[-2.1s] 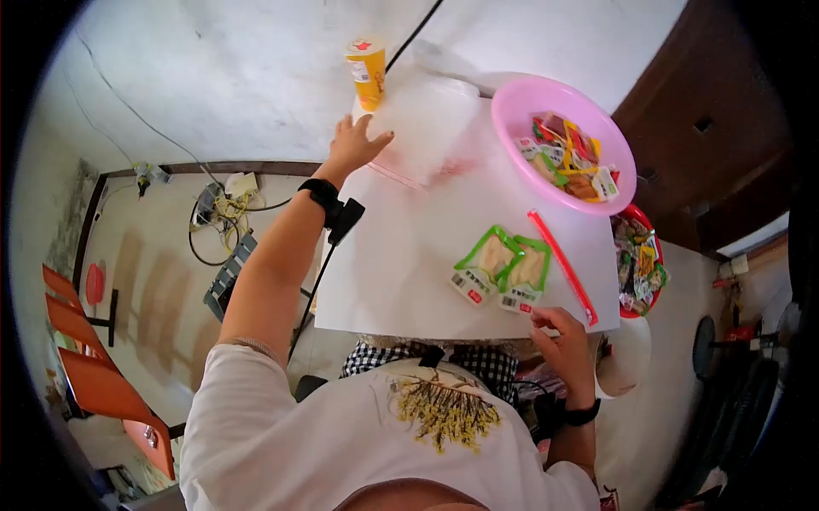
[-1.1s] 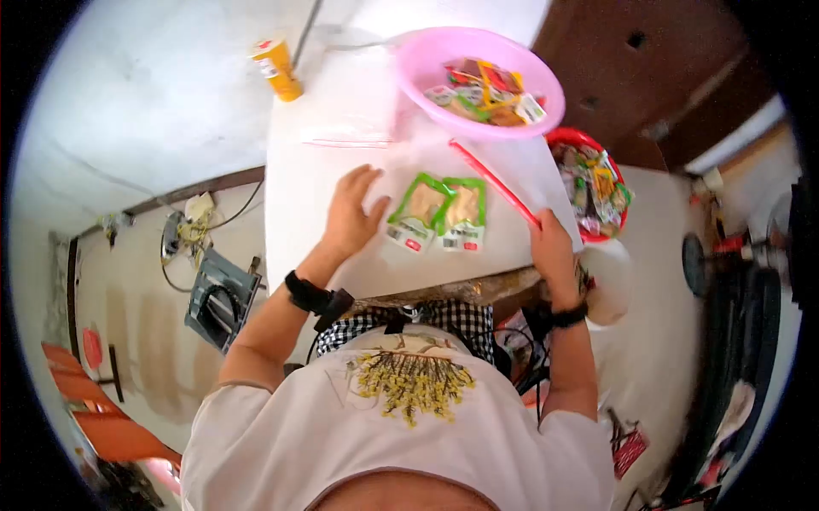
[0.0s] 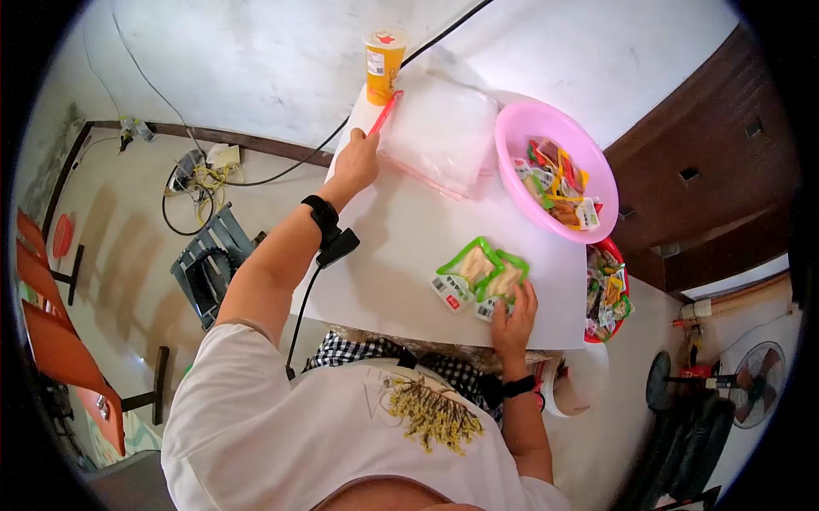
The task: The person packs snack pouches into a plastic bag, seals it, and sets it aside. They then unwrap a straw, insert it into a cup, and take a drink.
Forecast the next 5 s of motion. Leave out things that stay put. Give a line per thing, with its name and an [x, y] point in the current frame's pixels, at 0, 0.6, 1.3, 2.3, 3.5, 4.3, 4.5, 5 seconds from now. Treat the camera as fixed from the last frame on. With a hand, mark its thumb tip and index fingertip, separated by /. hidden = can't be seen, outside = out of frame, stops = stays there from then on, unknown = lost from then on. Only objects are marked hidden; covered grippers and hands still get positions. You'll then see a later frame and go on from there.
green snack pouch: hidden hidden [533, 181] [539, 305] [529, 273] stops
left hand: [369, 155]/[374, 139] [410, 199]/[420, 177] [429, 247]/[422, 213] [431, 249]/[424, 216] [422, 212]/[422, 190] [427, 217]/[426, 190] stops
right hand: [501, 302]/[517, 286] [506, 301]/[520, 284] [531, 194]/[543, 189] [555, 289]/[556, 274] [591, 267]/[595, 254] [521, 176]/[521, 160] [520, 187]/[516, 166] [520, 171]/[516, 161]

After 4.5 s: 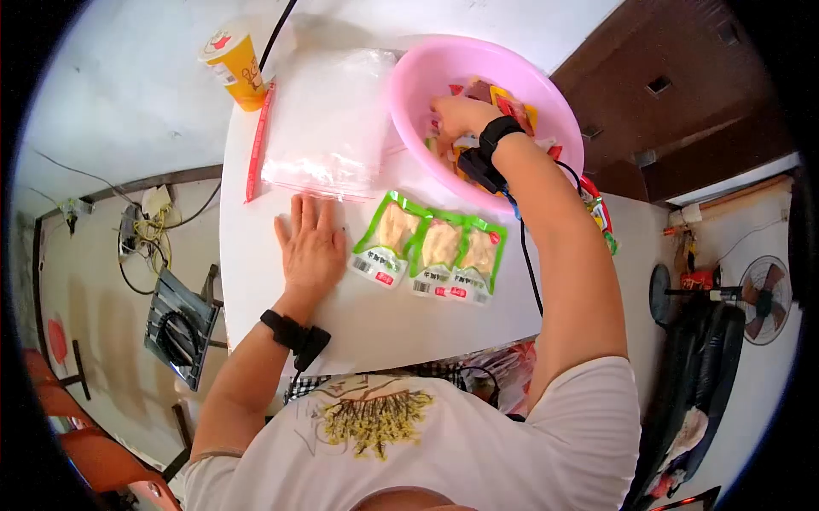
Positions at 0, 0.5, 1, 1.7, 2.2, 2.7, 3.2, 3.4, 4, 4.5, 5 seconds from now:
green snack pouch: hidden hidden [515, 142] [512, 269] stops
clear zip plastic bag: hidden hidden hidden hidden [320, 140] [320, 143] [299, 268] [305, 321] [286, 375] [265, 418] [270, 371]
left hand: [334, 233]/[324, 199] [335, 232]/[324, 199] [336, 234]/[325, 202] [336, 232]/[324, 202] [319, 194]/[323, 180] [317, 170]/[317, 170] [308, 287]/[305, 286] [320, 326]/[317, 326] [298, 355]/[288, 343] [227, 360]/[224, 364] [254, 351]/[249, 352]
right hand: [446, 151]/[437, 124] [441, 131]/[434, 119] [553, 121]/[548, 115] [519, 299]/[512, 312] [514, 301]/[510, 317] [513, 304]/[512, 320] [416, 338]/[429, 318] [349, 332]/[359, 311] [344, 327]/[349, 324] [350, 355]/[346, 355] [328, 384]/[328, 374]

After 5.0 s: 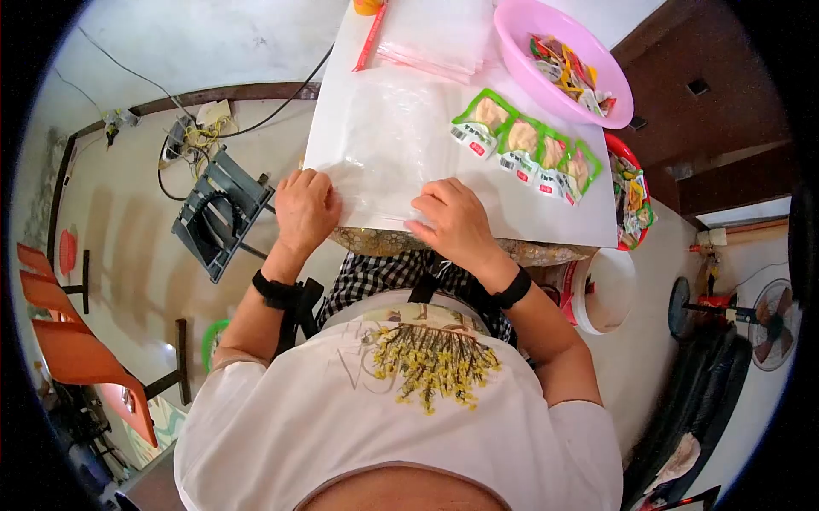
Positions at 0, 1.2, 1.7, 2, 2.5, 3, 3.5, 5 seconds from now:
green snack pouch: [482, 123] [480, 117] [486, 103] [403, 140] [344, 161] [296, 248] [346, 236] [365, 129]
clear zip plastic bag: [388, 147] [362, 142] [348, 225] [348, 225] [348, 225] [360, 167] [335, 196] [376, 150]
left hand: [329, 194]/[325, 190] [349, 207]/[327, 165] [335, 192]/[317, 157] [347, 174]/[359, 168] [309, 176]/[321, 168] [264, 253]/[275, 252] [325, 250]/[336, 264] [361, 182]/[359, 182]
right hand: [413, 222]/[420, 207] [481, 132]/[487, 88] [503, 99]/[511, 97] [424, 133]/[435, 124] [358, 158]/[373, 143] [381, 210]/[382, 202] [372, 209]/[366, 203] [393, 219]/[386, 210]

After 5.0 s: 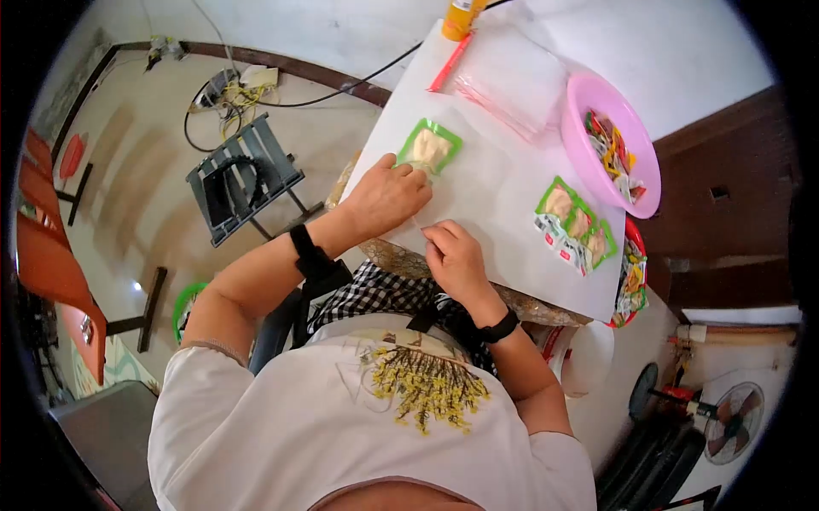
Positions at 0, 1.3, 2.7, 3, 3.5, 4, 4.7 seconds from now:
green snack pouch: [427, 151] [465, 149] stops
green snack pouch: [554, 210] [557, 205] [415, 237] [466, 202] [490, 194] [499, 179] [501, 179]
clear zip plastic bag: [448, 179] [486, 196] [473, 196] [483, 187] [497, 187] [471, 177] [473, 182]
left hand: [411, 200]/[410, 200] [437, 228]/[447, 203] [400, 232]/[406, 229] [446, 218]/[456, 211] [473, 207]/[483, 197] [484, 238]/[497, 218] [460, 247]/[457, 240]
right hand: [431, 244]/[427, 235] [574, 185]/[579, 191] [450, 240]/[453, 236] [459, 241]/[460, 233] [488, 249]/[490, 236] [480, 263]/[481, 247] [563, 229]/[564, 207]

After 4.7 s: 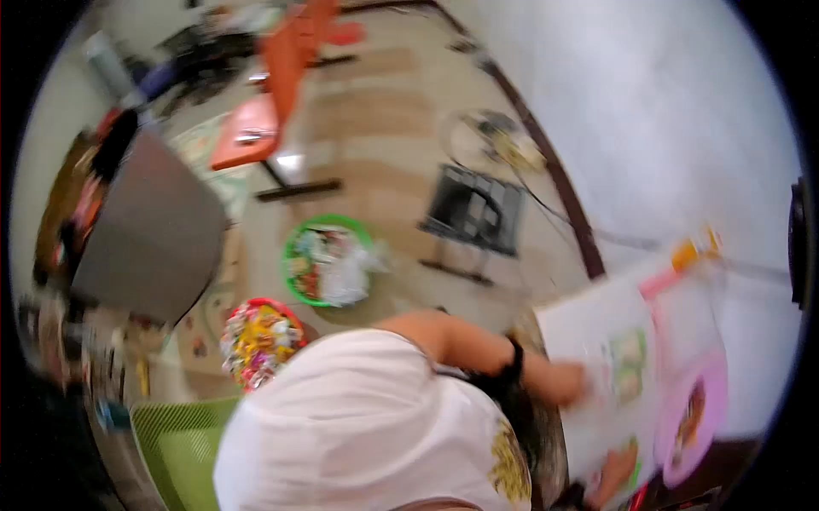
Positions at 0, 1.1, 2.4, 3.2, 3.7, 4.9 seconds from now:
green snack pouch: hidden [631, 403] [623, 364] [633, 351] [640, 350] [637, 343]
clear zip plastic bag: [612, 370] [622, 367] [634, 370] [637, 375] [640, 367] [625, 363]
left hand: [564, 402]/[567, 396] [585, 385]/[602, 376] [601, 366]/[615, 357] [619, 356]/[630, 342] [611, 363]/[623, 358] [574, 376]/[582, 376]
right hand: [612, 452]/[628, 438] [621, 409]/[631, 397] [597, 395]/[604, 389] [589, 393]/[596, 387] [595, 389]/[600, 382] [623, 472]/[631, 471]

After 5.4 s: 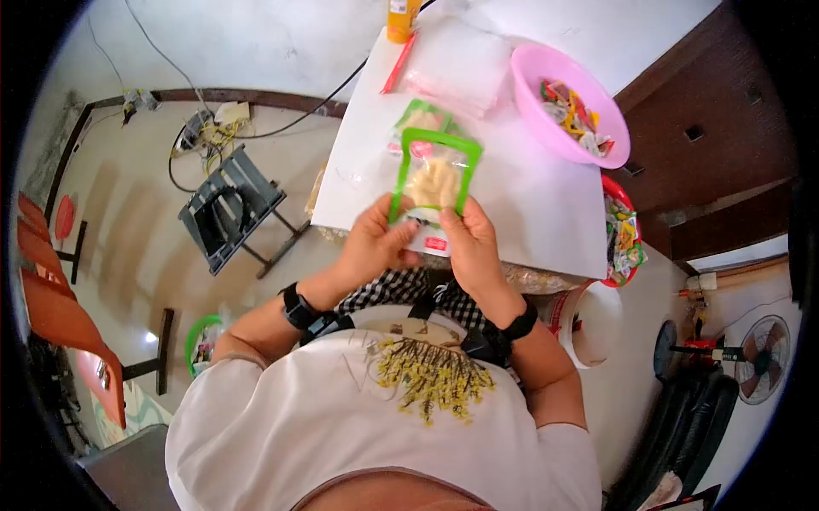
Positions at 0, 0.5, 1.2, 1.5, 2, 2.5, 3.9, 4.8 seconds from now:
green snack pouch: [433, 189] [328, 229] [446, 156] [458, 151] [458, 151] hidden hidden hidden
clear zip plastic bag: [403, 164] [403, 164] [433, 151] [431, 162] [427, 166] [482, 146] [499, 184] [517, 186]
left hand: [411, 221]/[415, 203] [307, 246]/[314, 237] [436, 162]/[437, 168] [415, 197]/[425, 185] [373, 176]/[384, 169] [433, 94]/[432, 88] [518, 131]/[517, 125] [489, 121]/[480, 120]
right hand: [445, 208]/[433, 190] [411, 218]/[423, 203] [426, 211]/[427, 206] [436, 232]/[434, 221] [457, 220]/[458, 218] [558, 147]/[570, 147] [576, 143]/[570, 152] [605, 190]/[618, 184]

